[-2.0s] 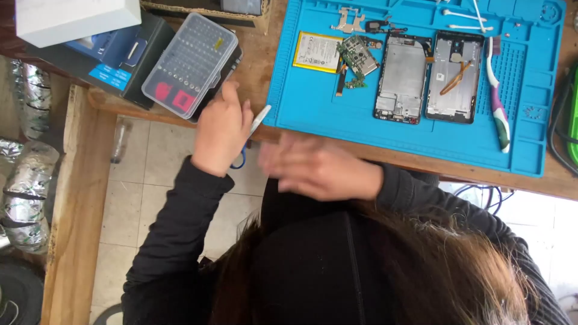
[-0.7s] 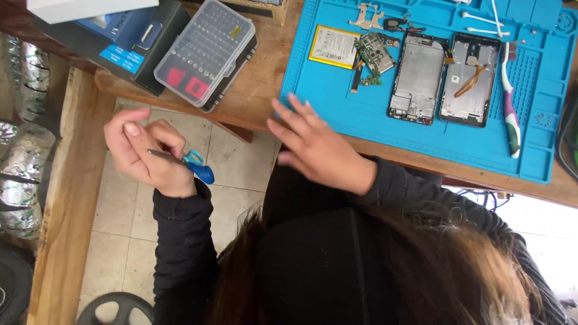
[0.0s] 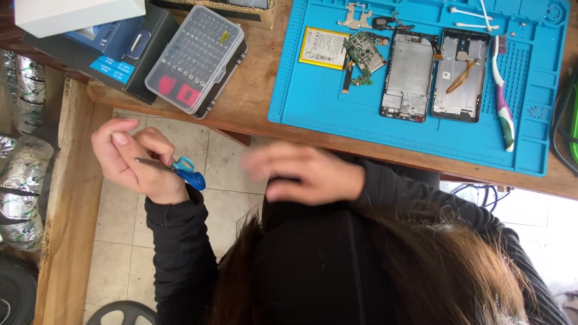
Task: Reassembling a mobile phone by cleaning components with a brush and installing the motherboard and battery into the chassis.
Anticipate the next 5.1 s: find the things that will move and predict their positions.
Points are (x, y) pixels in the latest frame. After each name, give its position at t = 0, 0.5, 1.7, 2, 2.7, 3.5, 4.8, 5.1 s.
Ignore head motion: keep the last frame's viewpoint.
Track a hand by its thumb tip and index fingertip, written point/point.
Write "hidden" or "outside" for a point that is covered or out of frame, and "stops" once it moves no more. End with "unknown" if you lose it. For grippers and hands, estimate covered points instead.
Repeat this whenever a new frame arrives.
blue-handled scissors: (173, 171) (189, 170) (280, 149) (277, 115) (191, 34) (179, 51) stops
purple and white toothbrush: (500, 93) (500, 93) (500, 93) (500, 93) (504, 89) (527, 68) (396, 99) (395, 98)
left hand: (118, 135)/(136, 126) (157, 125)/(177, 116) (266, 116)/(290, 113) (280, 98)/(285, 104) (194, 32)/(194, 25) (306, 77)/(304, 86) (294, 125)/(294, 124) (303, 119)/(300, 128)
right hand: (267, 197)/(251, 181) (299, 163)/(287, 152) (284, 175)/(276, 158) (353, 155)/(340, 135) (505, 122)/(534, 110) (534, 105)/(542, 93) (424, 118)/(425, 107) (423, 117)/(425, 107)

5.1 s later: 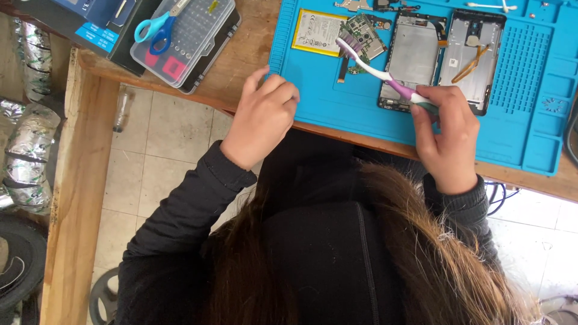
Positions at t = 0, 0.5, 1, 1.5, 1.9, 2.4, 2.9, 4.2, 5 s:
purple and white toothbrush: (391, 82) (391, 85) (377, 84) (313, 155) (300, 142) (292, 149) (282, 158) (237, 148) (253, 152)
left hand: (292, 100)/(289, 109) (288, 88)/(285, 99) (207, 81)/(204, 85) (143, 80)/(144, 87) (144, 82)/(143, 91) (157, 92)/(158, 99) (195, 98)/(193, 107) (177, 99)/(171, 102) (174, 95)/(169, 100)
right hand: (418, 105)/(420, 93) (419, 106)/(419, 94) (400, 109)/(395, 90) (344, 178)/(323, 153) (341, 157)/(321, 140) (336, 164)/(313, 143) (330, 170)/(306, 150) (284, 162)/(260, 149) (302, 162)/(277, 150)

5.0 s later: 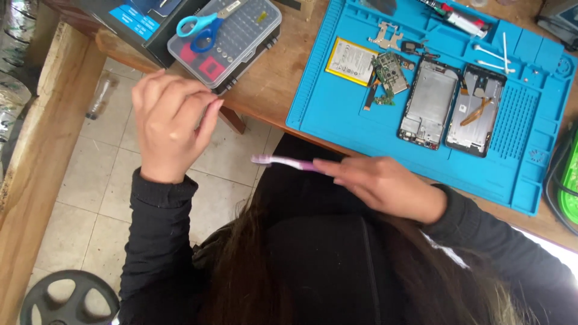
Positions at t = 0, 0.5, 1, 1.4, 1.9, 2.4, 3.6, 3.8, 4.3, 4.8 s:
purple and white toothbrush: (307, 166) (344, 74) (286, 132) (290, 109) (335, 140) (313, 199) (342, 146) (365, 124) (339, 164) (384, 144)
left hand: (219, 97)/(212, 101) (217, 92)/(207, 100) (222, 99)/(205, 68) (225, 88)/(185, 47) (239, 85)/(211, 67) outside (295, 136)/(290, 104) (293, 131)/(286, 101) (292, 127)/(302, 118) (293, 137)/(300, 120)
right hand: (338, 181)/(315, 166) (364, 104)/(344, 71) (317, 147)/(281, 127) (319, 140)/(290, 108) (377, 161)/(348, 139) (343, 219)/(324, 200) (355, 179)/(344, 141) (386, 149)/(368, 121) (361, 194)/(346, 160) (420, 176)/(402, 144)

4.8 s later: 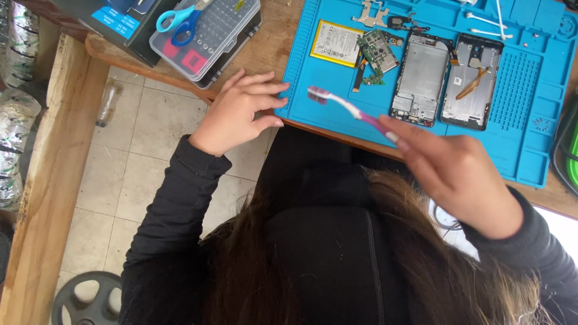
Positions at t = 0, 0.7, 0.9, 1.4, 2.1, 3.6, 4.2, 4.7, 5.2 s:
purple and white toothbrush: (368, 119) (373, 111) (367, 120) (364, 118) (367, 117) (361, 134) (343, 166) (362, 153) (514, 217)
left hand: (282, 122)/(288, 105) (296, 137)/(289, 113) (293, 120)/(291, 119) (294, 120)/(286, 126) (288, 132)/(280, 139) (277, 105)/(281, 111) (236, 107)/(268, 101) (329, 122)/(339, 106) (336, 136)/(343, 100)
right hand: (406, 149)/(386, 118) (404, 135)/(386, 112) (396, 142)/(377, 119) (390, 143)/(374, 118) (393, 143)/(382, 119) (394, 145)/(373, 132) (370, 181)/(350, 165) (389, 187)/(371, 160) (529, 258)/(530, 224)

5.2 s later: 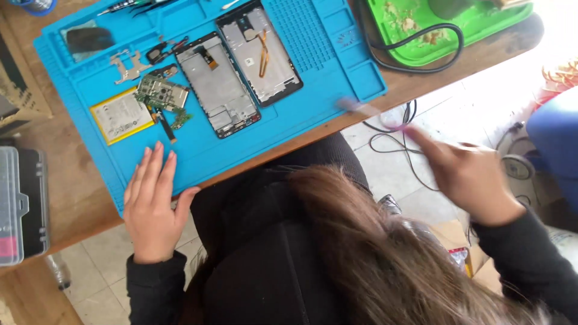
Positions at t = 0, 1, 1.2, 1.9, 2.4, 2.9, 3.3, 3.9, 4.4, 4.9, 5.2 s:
purple and white toothbrush: (397, 125) (490, 133) (432, 139) (477, 56) (421, 70) (341, 53) (323, 38) (325, 44) (323, 42) (328, 44) (328, 42)
left hand: (197, 185)/(174, 155) (230, 181)/(184, 129) (230, 176)/(188, 131) (218, 231)/(226, 185) (240, 247)/(295, 208) (199, 159)/(198, 140) (172, 49)/outside outside outside outside outside
right hand: (432, 150)/(409, 126) (498, 165)/(491, 136) (444, 164)/(443, 145) (546, 27)/(535, 38) (456, 34)/(468, 39) (353, 102)/(337, 86) (322, 86)/(318, 52) (343, 75)/(346, 50) (350, 73)/(348, 58) (356, 74)/(353, 67) (356, 70)/(354, 67)

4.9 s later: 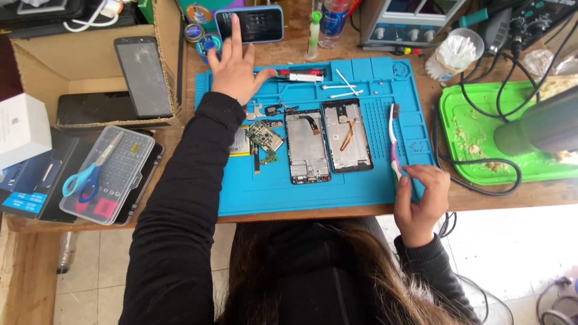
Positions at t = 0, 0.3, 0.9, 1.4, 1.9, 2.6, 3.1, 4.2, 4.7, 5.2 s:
green phone motherboard: (265, 137) (265, 137) (267, 134) (263, 131) (264, 121) (356, 174) (382, 166) (354, 124) (338, 154) (353, 156)
phone chassis with flex cable: (308, 146) (308, 146) (308, 146) (308, 146) (308, 146) (308, 149) (307, 145) (307, 159) (306, 168) (309, 163)
left hand: (278, 69)/(251, 45) (271, 61)/(257, 39) (255, 144)/(266, 120) (253, 146)/(252, 118) (267, 117)/(266, 111) (312, 141)/(311, 125) (305, 106)/(299, 111) (295, 199)/(292, 194) (298, 189)/(296, 157) (226, 35)/(218, 12)
right hand: (409, 176)/(408, 171) (410, 174)/(409, 171) (402, 170)/(401, 169) (398, 171)/(398, 171) (398, 170)/(398, 171) (353, 179)/(355, 197) (377, 174)/(372, 174) (355, 133)/(340, 123) (336, 161)/(324, 147) (350, 163)/(341, 147)

